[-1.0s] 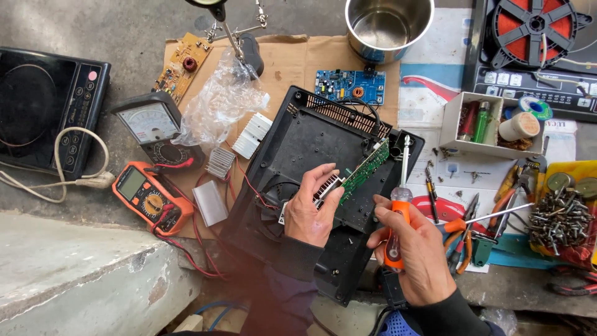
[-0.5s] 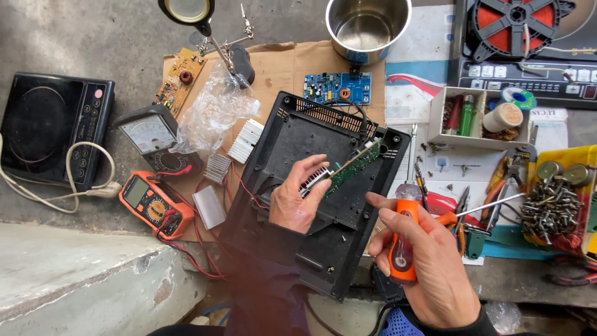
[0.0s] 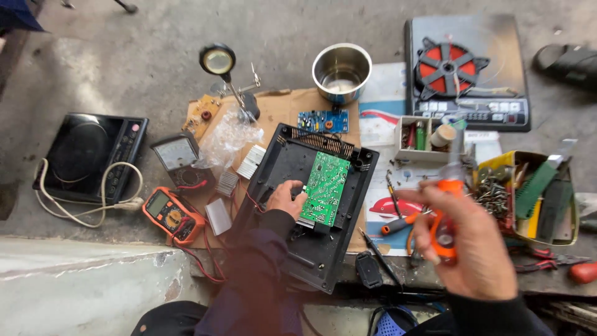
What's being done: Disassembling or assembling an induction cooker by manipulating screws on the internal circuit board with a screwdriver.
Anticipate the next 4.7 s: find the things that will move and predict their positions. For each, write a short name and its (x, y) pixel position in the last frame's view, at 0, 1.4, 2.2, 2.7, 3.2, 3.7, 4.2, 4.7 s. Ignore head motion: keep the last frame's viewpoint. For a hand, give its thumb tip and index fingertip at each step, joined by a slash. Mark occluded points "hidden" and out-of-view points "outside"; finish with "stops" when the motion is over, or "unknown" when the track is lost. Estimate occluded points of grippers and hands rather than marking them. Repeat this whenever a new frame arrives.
orange-handled screwdriver: (450, 194) (341, 183) (355, 162) (380, 205) (429, 224) (446, 202) (348, 232) (340, 208)
green circuit board with heatsink: (324, 189) (310, 192) (310, 192) (310, 192) (310, 192) (310, 192) (319, 193) (320, 182)
right hand: (435, 194)/(430, 187) (333, 202)/(338, 190) (346, 184)/(350, 169) (364, 227)/(367, 205) (415, 232)/(410, 227) (428, 211)/(430, 210) (388, 228)/(392, 229) (326, 213)/(336, 209)

